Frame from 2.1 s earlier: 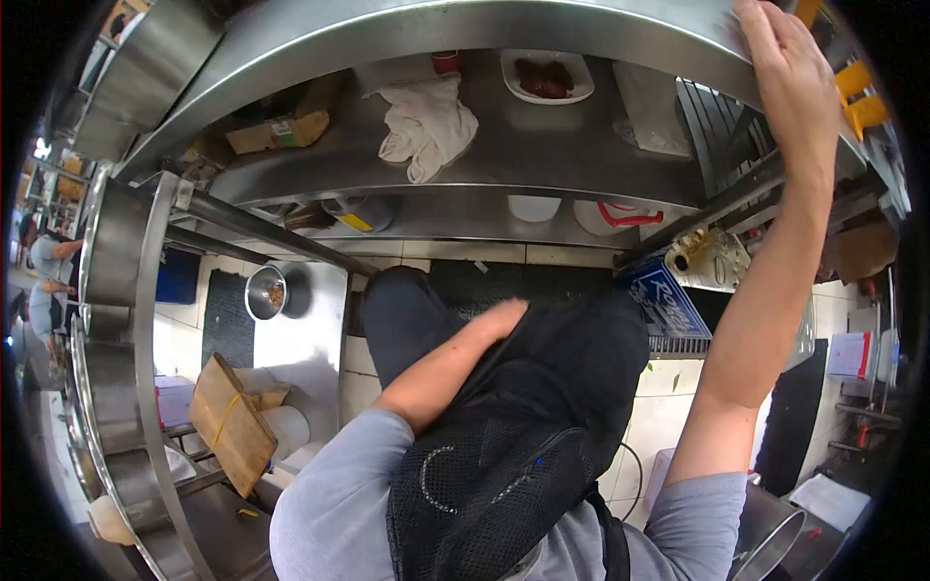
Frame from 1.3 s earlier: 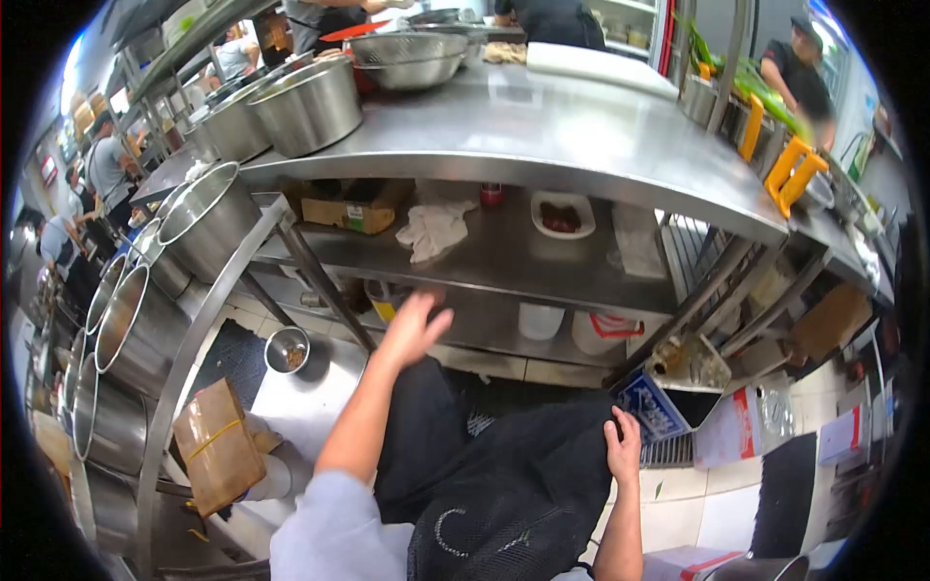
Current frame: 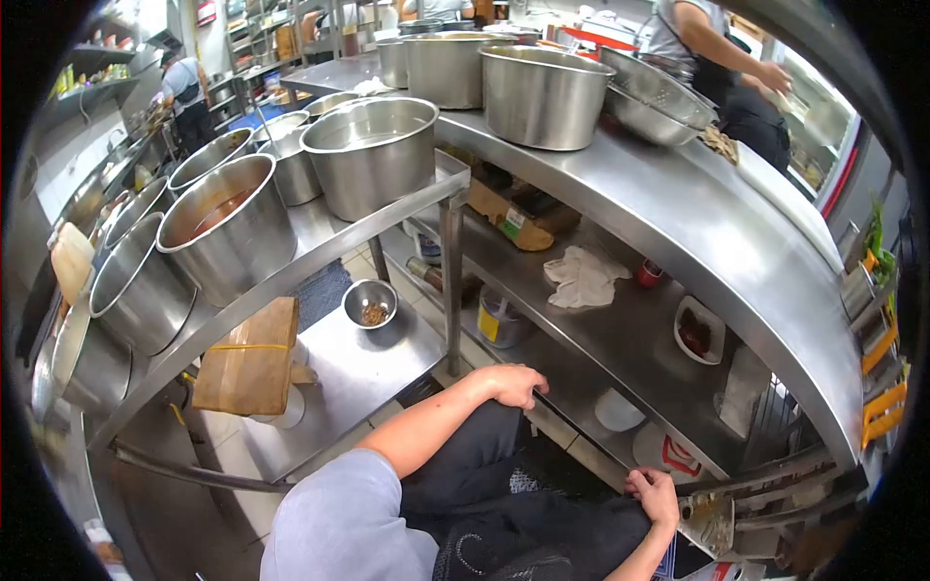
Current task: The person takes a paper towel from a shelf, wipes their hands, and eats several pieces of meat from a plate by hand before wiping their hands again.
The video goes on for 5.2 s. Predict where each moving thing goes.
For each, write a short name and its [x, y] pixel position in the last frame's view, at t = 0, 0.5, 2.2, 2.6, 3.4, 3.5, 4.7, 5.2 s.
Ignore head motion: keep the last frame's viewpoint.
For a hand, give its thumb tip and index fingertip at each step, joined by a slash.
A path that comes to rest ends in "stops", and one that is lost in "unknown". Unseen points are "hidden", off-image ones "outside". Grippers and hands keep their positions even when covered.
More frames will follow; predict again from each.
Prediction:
left hand: [529, 402]/[545, 384] [573, 421]/[592, 394] unknown

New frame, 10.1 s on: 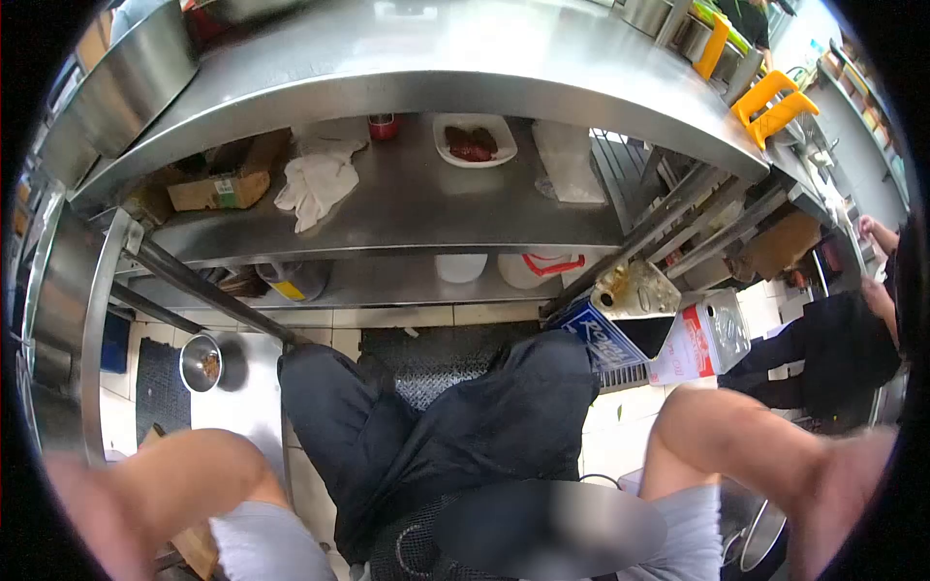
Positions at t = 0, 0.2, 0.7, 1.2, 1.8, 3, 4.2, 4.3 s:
white paper towel: hidden hidden hidden hidden [487, 296] [470, 320] [441, 533] [478, 527]

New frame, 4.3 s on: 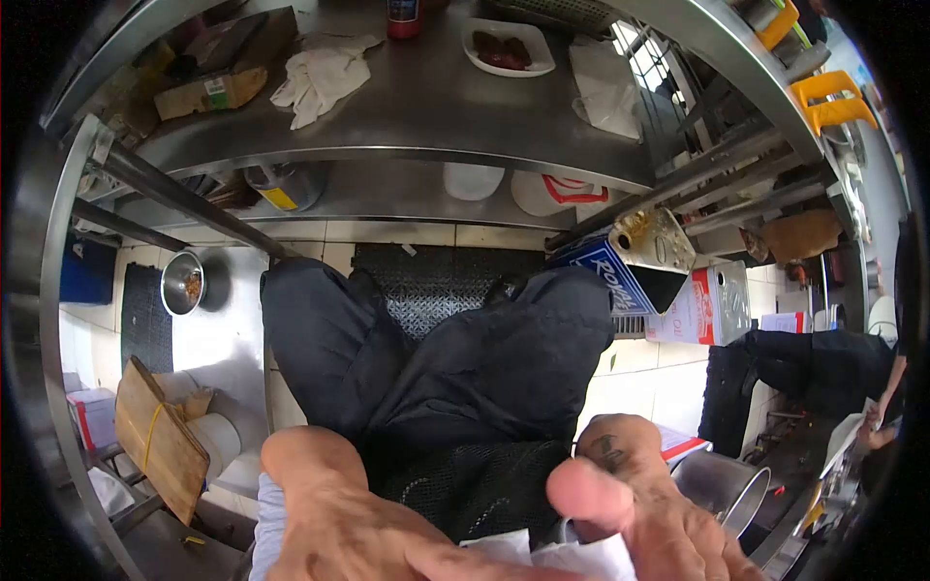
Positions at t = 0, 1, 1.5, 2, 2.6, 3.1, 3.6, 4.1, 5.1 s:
white paper towel: [559, 558] [627, 553] [640, 547] [583, 513] [456, 193] [456, 242] [458, 250] hidden hidden
white square plate: [507, 49] [507, 49] [507, 49] [507, 49] [507, 49] [508, 52] [509, 75] [498, 89] [498, 89]
left hand: [593, 539]/[575, 560] [626, 476]/[578, 437] outside outside [468, 190]/[482, 161] [485, 238]/[467, 239] [469, 249]/[466, 244] [460, 277]/[480, 266] [456, 280]/[480, 268]
right hand: [528, 565]/[590, 500] [527, 580]/[651, 518] unknown

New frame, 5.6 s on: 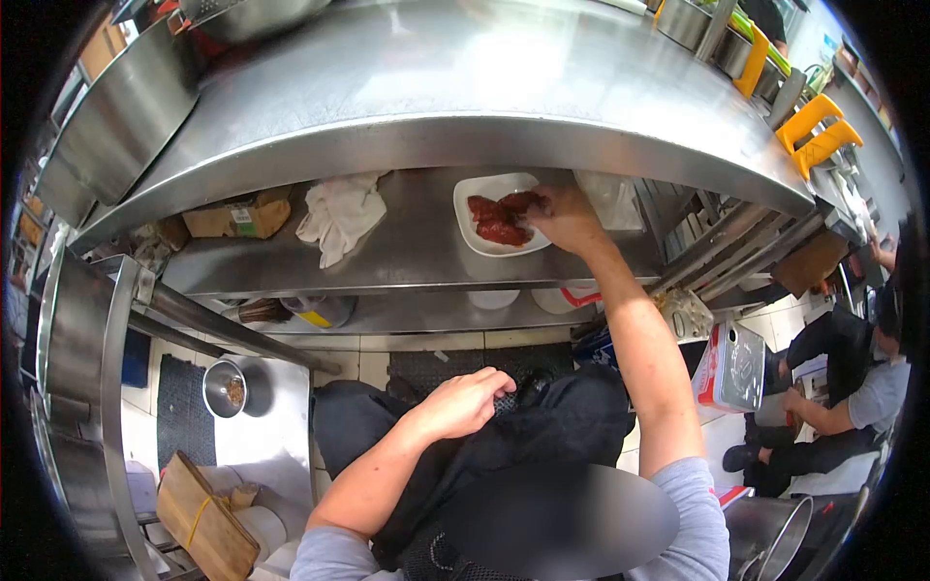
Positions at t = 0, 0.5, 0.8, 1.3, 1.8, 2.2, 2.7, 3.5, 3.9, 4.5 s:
white paper towel: hidden hidden hidden [508, 482] [506, 490] [510, 488] [510, 489] [475, 500] [474, 500] [509, 487]
piece of red glazed meat: [523, 203] [525, 201] [524, 199] [528, 259] [575, 504] [596, 505] [562, 483] [563, 420] [574, 389] [544, 199]
left hand: [488, 398]/[508, 384] [487, 397]/[508, 383] [499, 422]/[521, 410] [521, 495]/[536, 494] [517, 499]/[557, 493] [518, 499]/[548, 492] [520, 495]/[546, 489] [516, 494]/[547, 491] [519, 493]/[550, 488] [523, 491]/[531, 488]
right hand: [529, 211]/[526, 191] [532, 201]/[530, 188] [547, 198]/[543, 191] [556, 265]/[538, 239] [615, 513]/[567, 477] [624, 501]/[582, 470] [607, 471]/[588, 434] [608, 430]/[593, 375] [618, 397]/[600, 342] [543, 206]/[549, 187]

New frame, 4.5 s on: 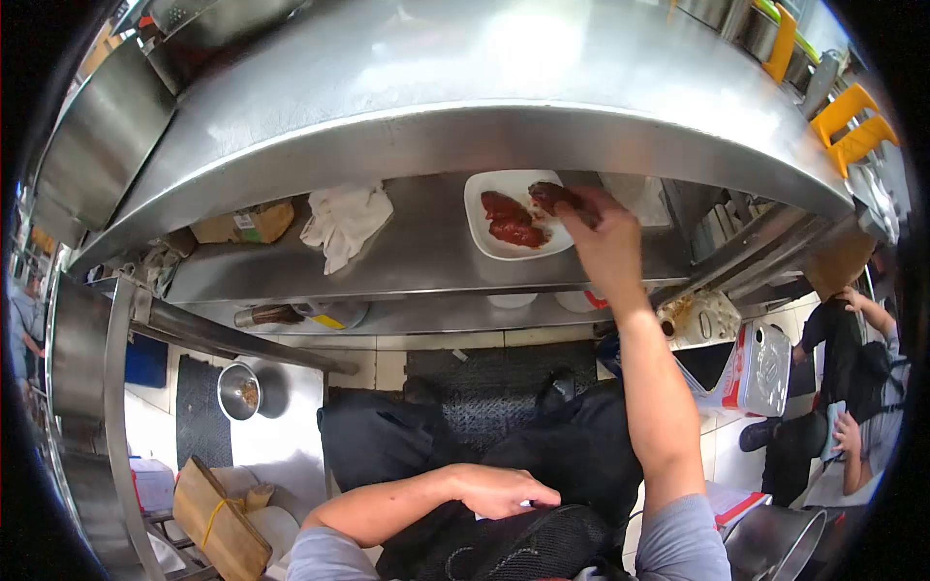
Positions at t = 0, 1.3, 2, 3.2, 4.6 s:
white paper towel: [520, 504] hidden hidden hidden [495, 418]
piece of red glazed meat: [559, 200] [543, 213] stops
left hand: [534, 508]/[543, 505] [493, 502]/[490, 506] [504, 513]/[504, 515] [528, 508]/[558, 505] [523, 430]/[523, 399]
right hand: [561, 204]/[567, 182] [627, 557]/[610, 557] [610, 574]/[587, 560] [592, 388]/[583, 362] [574, 235]/[572, 218]

